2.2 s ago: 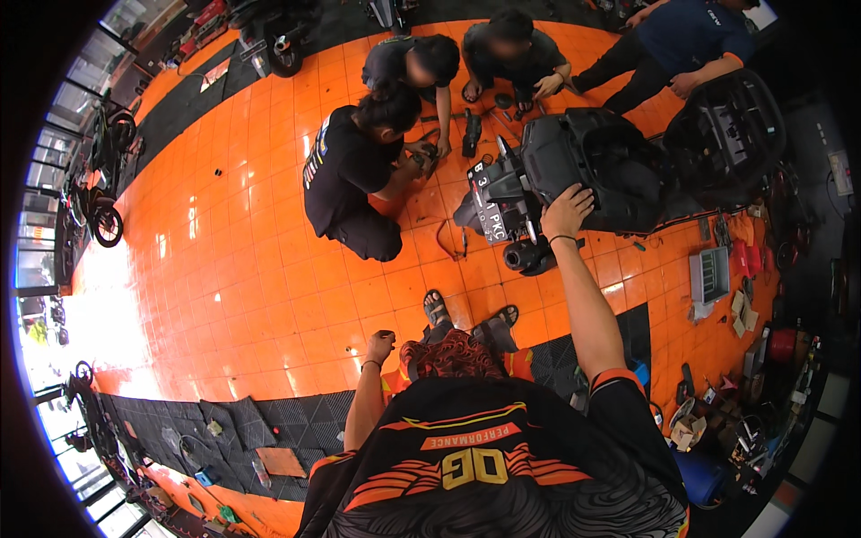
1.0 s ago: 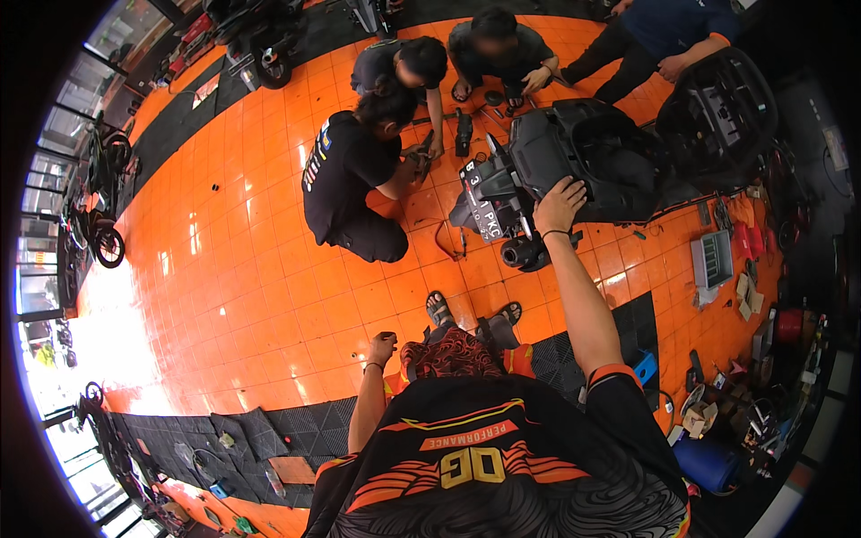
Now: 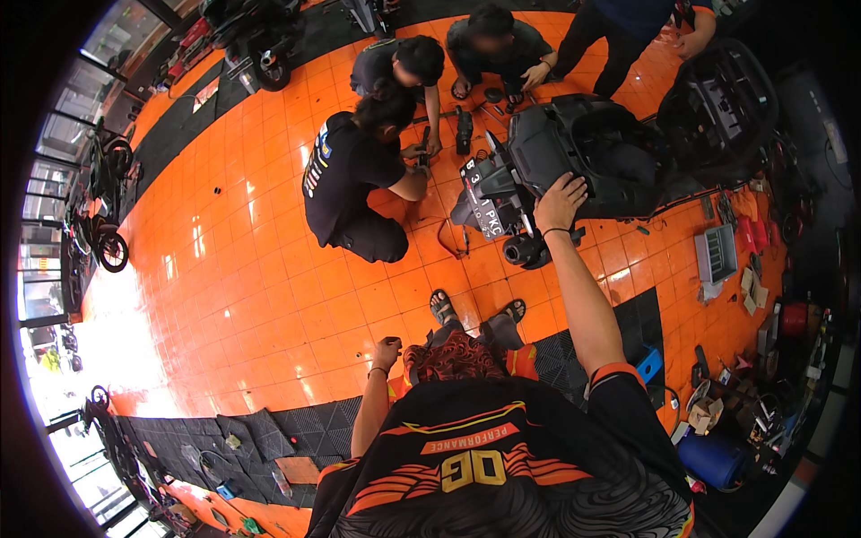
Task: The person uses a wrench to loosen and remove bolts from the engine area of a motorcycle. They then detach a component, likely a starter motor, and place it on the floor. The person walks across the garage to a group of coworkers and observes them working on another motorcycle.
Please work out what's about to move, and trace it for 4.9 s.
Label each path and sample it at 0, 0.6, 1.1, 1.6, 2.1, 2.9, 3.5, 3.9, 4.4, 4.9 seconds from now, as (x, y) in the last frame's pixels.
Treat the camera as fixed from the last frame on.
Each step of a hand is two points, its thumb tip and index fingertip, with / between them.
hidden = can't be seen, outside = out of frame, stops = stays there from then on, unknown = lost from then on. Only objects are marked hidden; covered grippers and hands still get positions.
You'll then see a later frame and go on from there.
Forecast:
left hand: (400, 340)/(401, 339) (400, 339)/(400, 338) (399, 334)/(399, 333) (397, 335)/(397, 335) (391, 342)/(391, 346) (398, 340)/(398, 336) (398, 337)/(397, 336) (403, 337)/(403, 340) (407, 336)/(407, 336) (483, 188)/(477, 188)

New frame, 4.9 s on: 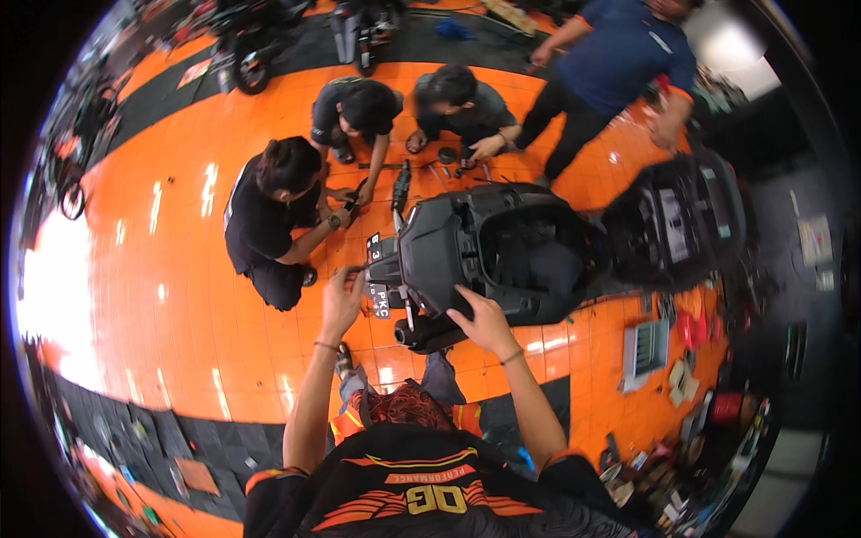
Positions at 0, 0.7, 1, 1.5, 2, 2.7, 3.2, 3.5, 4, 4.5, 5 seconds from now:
left hand: (366, 278)/(363, 274) (491, 182)/(486, 179) (505, 191)/(501, 188) (518, 197)/(510, 192) stops
right hand: (458, 311)/(468, 285) (506, 288)/(504, 287) (510, 294)/(507, 294) (511, 295)/(508, 294) (512, 306)/(510, 302) (499, 303)/(505, 295) (515, 323)/(517, 320) (513, 330)/(517, 323) (503, 308)/(507, 302) (501, 303)/(505, 297) (500, 297)/(504, 293)

